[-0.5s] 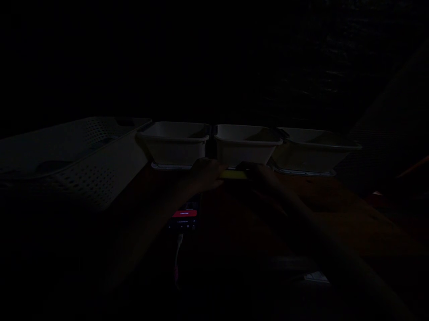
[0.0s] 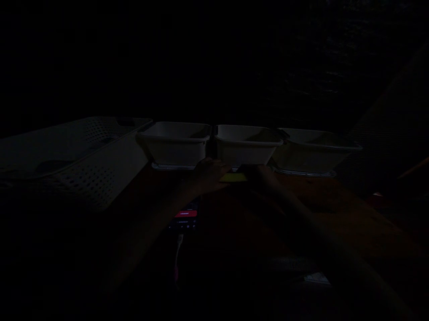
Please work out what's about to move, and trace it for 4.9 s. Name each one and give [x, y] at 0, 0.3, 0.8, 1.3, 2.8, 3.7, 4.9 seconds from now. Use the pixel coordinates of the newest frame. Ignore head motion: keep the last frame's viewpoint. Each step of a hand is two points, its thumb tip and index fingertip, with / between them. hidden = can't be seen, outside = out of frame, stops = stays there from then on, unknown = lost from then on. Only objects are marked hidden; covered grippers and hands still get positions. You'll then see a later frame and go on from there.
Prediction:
right hand: [244, 179]/[239, 174] [246, 178]/[240, 175] [242, 181]/[236, 174] [241, 182]/[236, 177] [240, 185]/[237, 179] [240, 184]/[236, 178] [240, 192]/[234, 169]

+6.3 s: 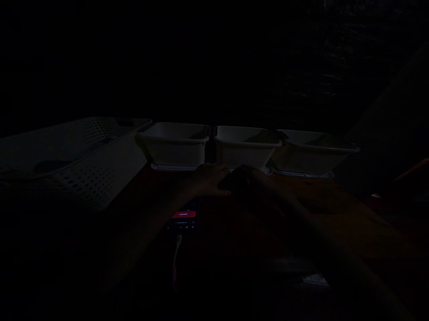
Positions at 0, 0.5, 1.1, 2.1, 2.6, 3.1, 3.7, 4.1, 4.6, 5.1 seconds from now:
right hand: [240, 189]/[234, 178] [238, 190]/[234, 179] [238, 188]/[235, 180] [240, 182]/[236, 173] [236, 191]/[233, 168] [235, 191]/[231, 177] [236, 188]/[233, 181] [236, 190]/[231, 181] [237, 192]/[233, 178] [236, 194]/[232, 176]

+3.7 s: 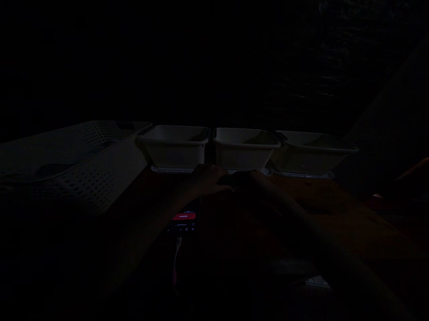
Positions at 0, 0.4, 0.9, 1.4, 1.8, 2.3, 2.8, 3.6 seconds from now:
left hand: [233, 189]/[230, 177] [232, 191]/[230, 178] [231, 192]/[230, 177] [232, 193]/[231, 177] [233, 193]/[235, 175] [231, 193]/[233, 169] [230, 178]/[225, 173] [229, 179]/[224, 174]
right hand: [236, 189]/[233, 183] [236, 192]/[231, 183] [237, 193]/[233, 180] [236, 196]/[232, 177] [237, 178]/[232, 176] [236, 177]/[240, 182] [236, 179]/[238, 182] [234, 187]/[232, 182]

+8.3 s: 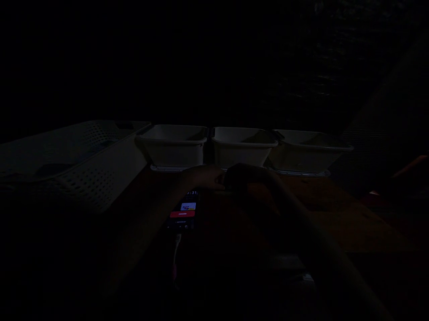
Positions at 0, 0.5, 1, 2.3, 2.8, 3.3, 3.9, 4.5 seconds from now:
left hand: [223, 189]/[222, 185] [226, 190]/[225, 181] [229, 194]/[227, 182] [226, 191]/[228, 175] [227, 189]/[230, 171] [223, 186]/[230, 165] [225, 182]/[232, 169] [225, 181]/[228, 179]

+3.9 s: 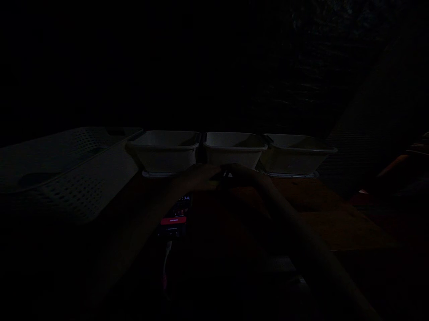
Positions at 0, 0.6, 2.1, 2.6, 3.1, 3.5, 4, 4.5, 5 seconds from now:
dark cloth item with yellow band: [224, 176] [222, 178] [212, 177] [208, 175] [208, 176] [208, 175] [208, 176] [208, 176] [214, 166]
left hand: [217, 187]/[224, 174] [218, 186]/[220, 183] [210, 188]/[215, 177] [208, 188]/[211, 167] [210, 189]/[211, 169] [211, 189]/[213, 167] [211, 189]/[213, 169] [211, 189]/[213, 170] [209, 177]/[211, 156]
right hand: [222, 188]/[216, 176] [226, 186]/[221, 180] [220, 182]/[220, 176] [216, 182]/[214, 170] [216, 181]/[214, 167] stops

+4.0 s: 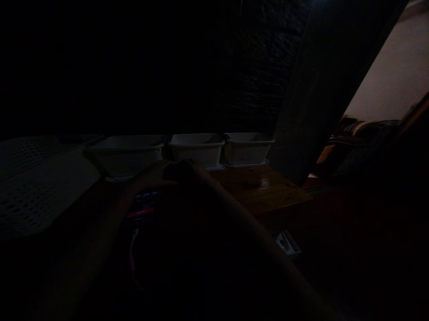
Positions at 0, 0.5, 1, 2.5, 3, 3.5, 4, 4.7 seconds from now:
dark cloth item with yellow band: [176, 172] [176, 173] [179, 162] [195, 137] [194, 144] hidden hidden hidden
left hand: [178, 183]/[180, 166] [178, 183]/[180, 167] [175, 172]/[176, 154] [164, 164]/[166, 154] stops

